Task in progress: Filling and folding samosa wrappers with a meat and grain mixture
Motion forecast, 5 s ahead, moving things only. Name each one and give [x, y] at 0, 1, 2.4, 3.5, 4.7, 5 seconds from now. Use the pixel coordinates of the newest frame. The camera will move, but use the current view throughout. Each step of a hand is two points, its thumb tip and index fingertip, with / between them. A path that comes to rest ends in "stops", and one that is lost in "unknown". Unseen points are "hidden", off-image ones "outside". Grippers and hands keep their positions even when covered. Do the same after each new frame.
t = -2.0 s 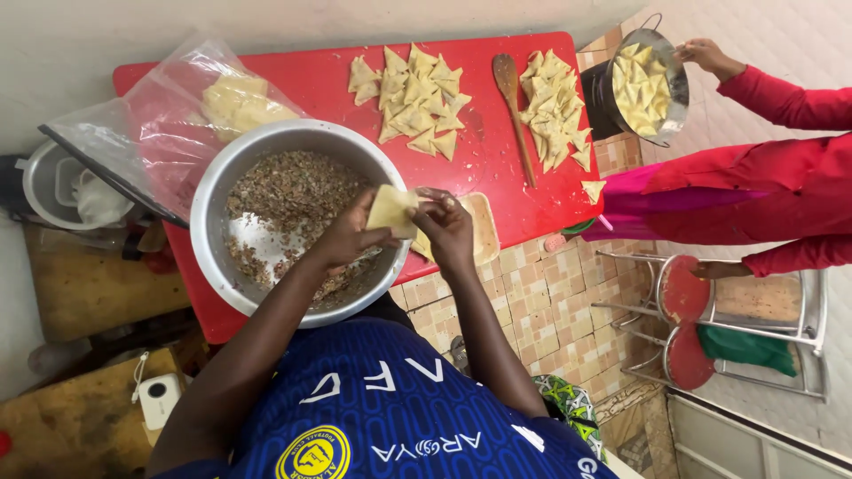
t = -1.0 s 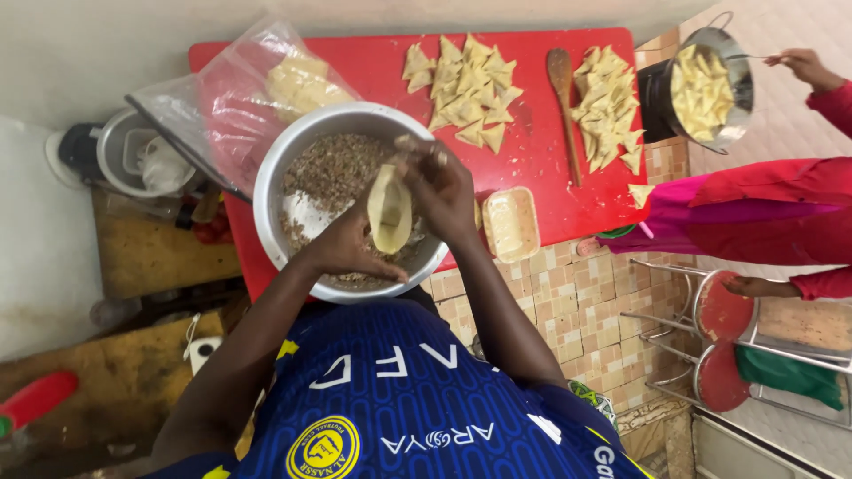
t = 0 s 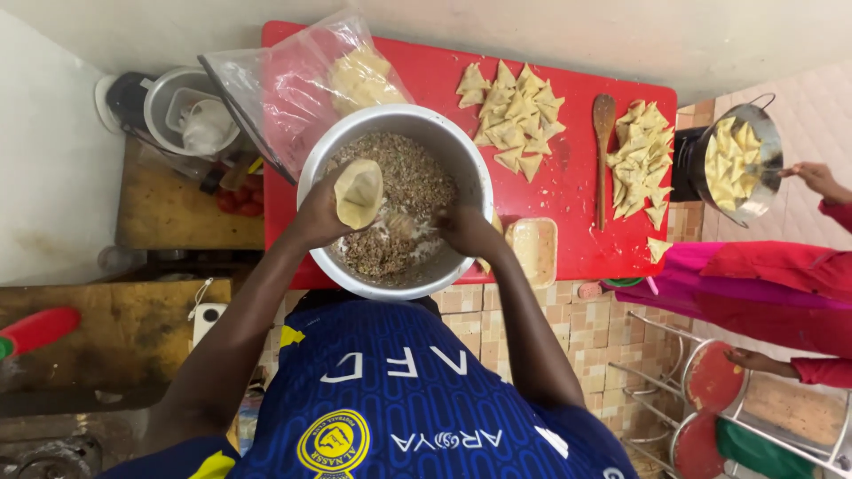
samosa wrapper: [358, 193] [368, 203] [417, 216] [485, 222] [496, 244] [463, 209]
metal filling spoon: [418, 233] [418, 202] hidden hidden hidden hidden
left hand: [372, 224]/[362, 164] [373, 236]/[369, 179] [428, 242]/[435, 227] [483, 223]/[482, 212] [489, 256]/[494, 223] [455, 197]/[453, 189]
right hand: [437, 233]/[439, 226] [434, 211]/[438, 223] [430, 249]/[420, 230] [537, 262]/[549, 250] [483, 272]/[511, 238] [456, 234]/[471, 236]

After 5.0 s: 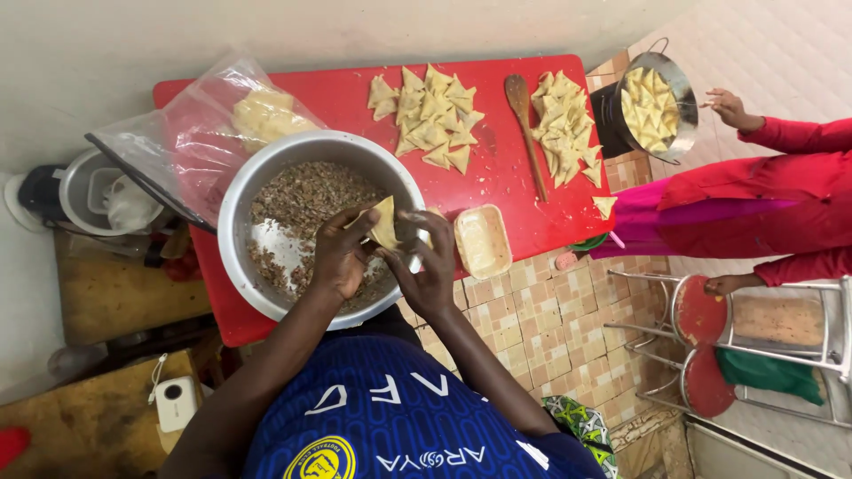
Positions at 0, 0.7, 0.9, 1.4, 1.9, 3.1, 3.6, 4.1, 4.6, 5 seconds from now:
samosa wrapper: [382, 224] [462, 229] [464, 212] [468, 179] stops
samosa wrapper: hidden hidden hidden hidden [439, 233] [368, 245] [281, 229] [264, 236] [318, 224] [319, 239]
metal filling spoon: hidden hidden hidden [374, 241] hidden hidden [336, 275] [331, 258] [334, 249] [336, 240]
left hand: [377, 212]/[376, 205] [467, 233]/[467, 225] [488, 201]/[490, 191] [467, 171]/[473, 156] [396, 229]/[400, 217] [381, 283]/[369, 209] [291, 272]/[268, 199] [289, 270]/[261, 206] [335, 256]/[320, 199] [325, 263]/[325, 217]
right hand: [380, 250]/[396, 248] [464, 248]/[484, 225] [494, 255]/[510, 231] [452, 258]/[456, 237] [457, 226]/[456, 213] [374, 211]/[375, 213] [349, 267]/[345, 262] [353, 269]/[348, 262] [359, 227]/[355, 218] [350, 242]/[345, 237]

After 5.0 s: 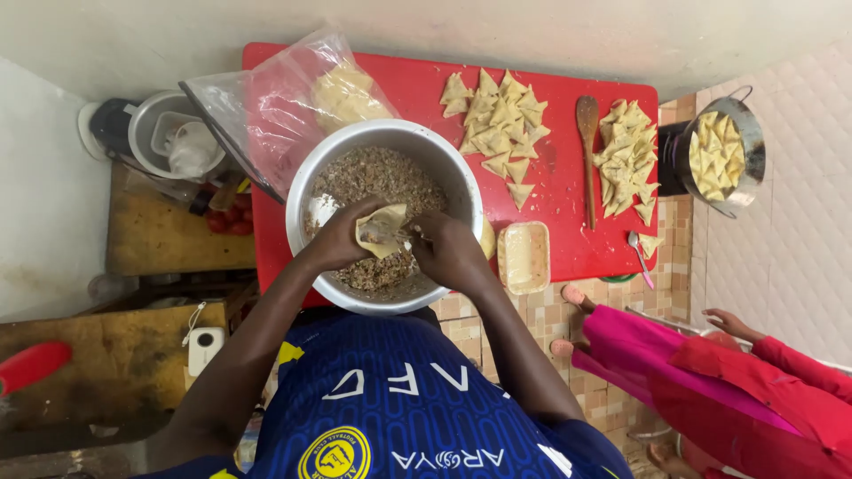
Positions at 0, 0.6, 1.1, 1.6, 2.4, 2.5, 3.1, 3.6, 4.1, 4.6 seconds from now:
samosa wrapper: [381, 230] [385, 230] [406, 222] [413, 244] [450, 232] [452, 226] [451, 253] [444, 222] [517, 232] hidden
metal filling spoon: [399, 236] [411, 247] hidden hidden hidden hidden hidden [449, 249] hidden hidden
left hand: [381, 255]/[391, 211] [392, 266]/[387, 224] [415, 261]/[417, 241] [438, 267]/[439, 257] [464, 235]/[463, 218] [465, 231]/[463, 216] [465, 260]/[474, 230] [452, 210]/[449, 195] [528, 247]/[515, 233] [529, 215]/[534, 196]
right hand: [412, 241]/[407, 235] [407, 213]/[423, 200] [427, 258]/[412, 213] [433, 250]/[430, 239] [505, 295]/[515, 280] [502, 291]/[512, 277] [544, 257]/[563, 260] [456, 252]/[479, 253] [532, 272]/[545, 267] [477, 266]/[479, 246]

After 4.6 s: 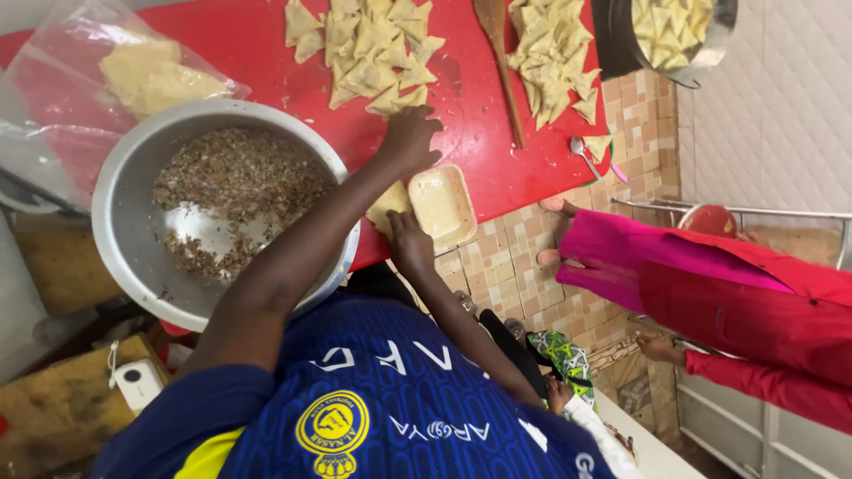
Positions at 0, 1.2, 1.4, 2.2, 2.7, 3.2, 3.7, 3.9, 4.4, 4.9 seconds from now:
samosa wrapper: [389, 206] [257, 257] [259, 264] [198, 260] [128, 268] [108, 280] [138, 254] [189, 243] [213, 256] [203, 248]
metal filling spoon: hidden hidden hidden hidden [308, 225] [307, 226] [274, 244] [225, 243] [204, 284] [181, 329]
left hand: [439, 157]/[440, 131] [266, 258]/[273, 244] [260, 273]/[267, 257] [229, 316]/[185, 220] [164, 316]/[129, 243] [148, 312]/[110, 242] [164, 290]/[131, 227] [203, 283]/[177, 223] [235, 304]/[215, 235] [237, 294]/[226, 254]
right hand: [390, 233]/[387, 211] [271, 230]/[280, 203] [258, 253]/[267, 226] [230, 169]/[238, 172] [312, 208]/[315, 205] [320, 211]/[327, 211] [290, 248]/[305, 236] [256, 266]/[243, 251] [292, 240]/[298, 241] [209, 304]/[205, 308]

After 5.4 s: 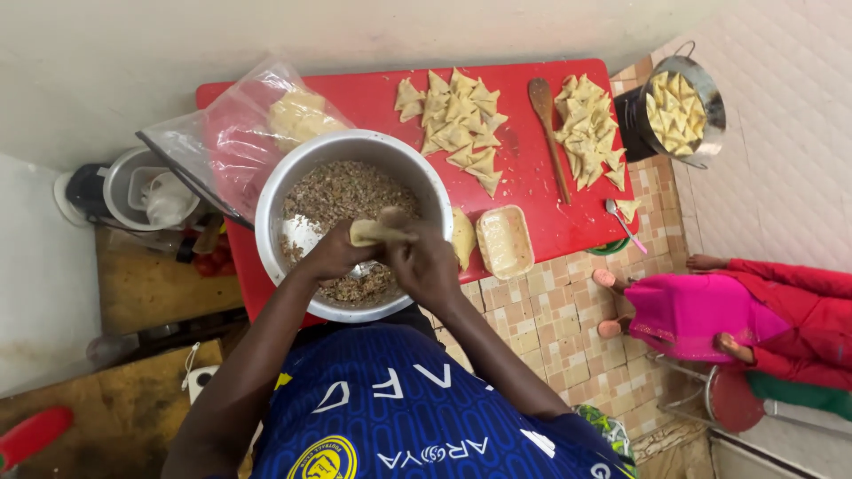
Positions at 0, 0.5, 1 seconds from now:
samosa wrapper: [377, 233] [415, 226] [447, 231]
left hand: [387, 255]/[389, 243] [437, 228]/[437, 226] [444, 236]/[445, 221]
right hand: [393, 241]/[392, 229] [432, 247]/[444, 224] [498, 270]/[506, 255]

